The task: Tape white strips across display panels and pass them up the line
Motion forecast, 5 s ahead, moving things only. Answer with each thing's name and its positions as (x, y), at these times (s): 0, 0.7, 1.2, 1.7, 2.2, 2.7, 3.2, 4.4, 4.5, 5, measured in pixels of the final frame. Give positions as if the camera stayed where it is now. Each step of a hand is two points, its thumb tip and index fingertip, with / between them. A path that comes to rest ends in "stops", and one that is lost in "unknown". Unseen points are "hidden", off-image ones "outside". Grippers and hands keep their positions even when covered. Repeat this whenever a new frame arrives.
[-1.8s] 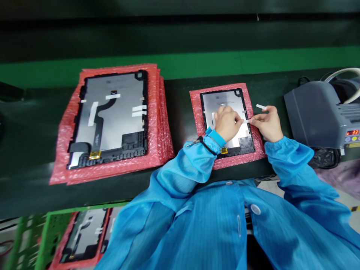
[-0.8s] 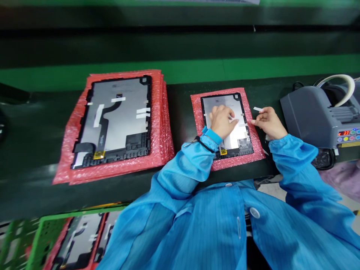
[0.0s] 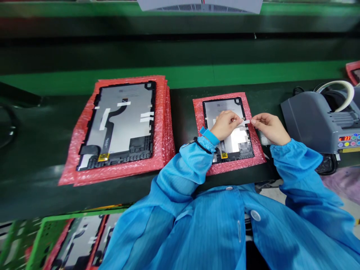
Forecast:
display panel on pink bubble wrap: (228, 130) (228, 130) (228, 130) (228, 130) (230, 131) (232, 133) (115, 105) (116, 121) stops
white tape strip: (246, 122) (245, 124) (244, 124) (219, 121) (184, 116) (143, 110) stops
white tape strip: hidden hidden hidden hidden hidden hidden hidden (337, 159) (349, 161) (358, 156)
left hand: (241, 120)/(239, 125) (239, 123)/(237, 126) (240, 124)/(237, 128) (229, 124)/(228, 119) (206, 139)/(203, 144) (206, 136)/(207, 139) (62, 129)/(68, 120) (223, 139)/(224, 137) (224, 139)/(225, 136) (228, 140)/(230, 139)
right hand: (247, 122)/(251, 122) (247, 123)/(247, 125) (247, 124)/(248, 127) (245, 123)/(250, 124) (249, 117)/(253, 120) (243, 120)/(244, 116) (137, 93)/(137, 83) (339, 160)/(333, 163) (346, 164)/(339, 164) (333, 154)/(350, 161)

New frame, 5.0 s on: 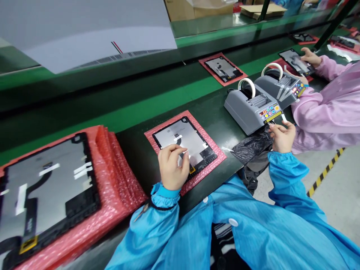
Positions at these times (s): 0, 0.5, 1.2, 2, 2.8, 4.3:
white tape strip: (284, 118) (243, 125) (199, 120) (203, 122) (203, 120) (199, 134)
white tape strip: (271, 124) (229, 148) (198, 137) (200, 137) (201, 138) (79, 174)
left hand: (187, 152)/(188, 150) (226, 148)/(221, 145) (197, 137)/(194, 143) (199, 138)/(198, 142) (195, 139)/(192, 138) (195, 134)/(195, 138)
right hand: (270, 124)/(284, 123) (233, 150)/(248, 131) (196, 137)/(207, 121) (203, 136)/(208, 122) (204, 134)/(208, 120) (202, 131)/(203, 133)

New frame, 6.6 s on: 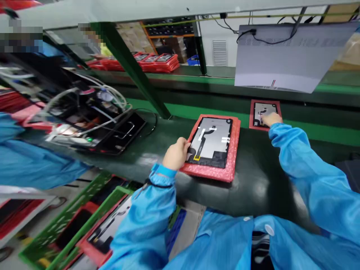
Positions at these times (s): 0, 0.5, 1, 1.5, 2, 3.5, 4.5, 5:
display panel on pink bubble wrap: (264, 115) (261, 113) (271, 165) (267, 167) (271, 167) stops
white tape strip: hidden hidden hidden outside outside (313, 164) (301, 163) (298, 162)
white tape strip: hidden hidden hidden hidden outside (296, 174) (286, 171) (286, 172)
left hand: (188, 144)/(188, 146) (226, 191)/(230, 197) (253, 177)/(249, 165) (258, 181)/(253, 172) (282, 180)/(279, 175) (292, 172)/(288, 174) (283, 170)/(280, 172) (283, 170)/(280, 174)
right hand: (253, 118)/(262, 121) (261, 115)/(269, 114) unknown

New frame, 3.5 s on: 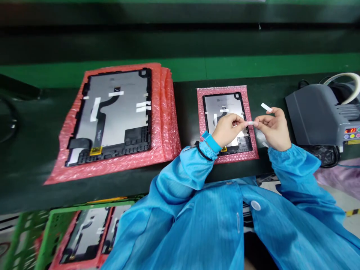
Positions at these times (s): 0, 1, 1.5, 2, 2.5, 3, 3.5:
white tape strip: (266, 107) (257, 109) (255, 110) (251, 113) (248, 117) (244, 117) (243, 120)
white tape strip: (250, 123) (244, 122) stops
left hand: (247, 122)/(243, 126) (240, 122)/(238, 125) (240, 123)/(238, 127) (236, 121)/(234, 118) (241, 114)/(239, 117) (238, 115)/(238, 118) (239, 117)/(237, 121)
right hand: (251, 123)/(268, 113) (243, 120)/(259, 113) (245, 122)/(256, 112) unknown

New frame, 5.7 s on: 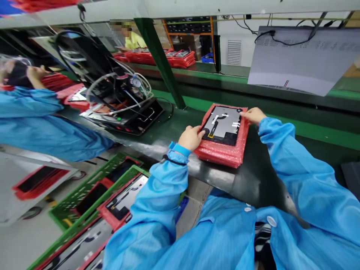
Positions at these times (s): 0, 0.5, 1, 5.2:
display panel on pink bubble wrap: (223, 125) (223, 124) (227, 118) (270, 99)
stack of panels in red bubble wrap: (223, 139) (224, 134) (227, 128) (267, 107)
left hand: (203, 131)/(202, 127) (203, 149)/(207, 149) (218, 131)/(219, 133) (266, 157)/(259, 156)

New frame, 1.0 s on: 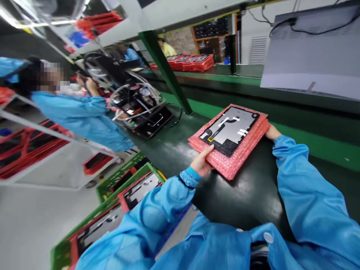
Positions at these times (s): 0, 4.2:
display panel on pink bubble wrap: (229, 129) (285, 109)
stack of panels in red bubble wrap: (229, 140) (280, 119)
left hand: (215, 145)/(218, 146) (274, 185)/(267, 179)

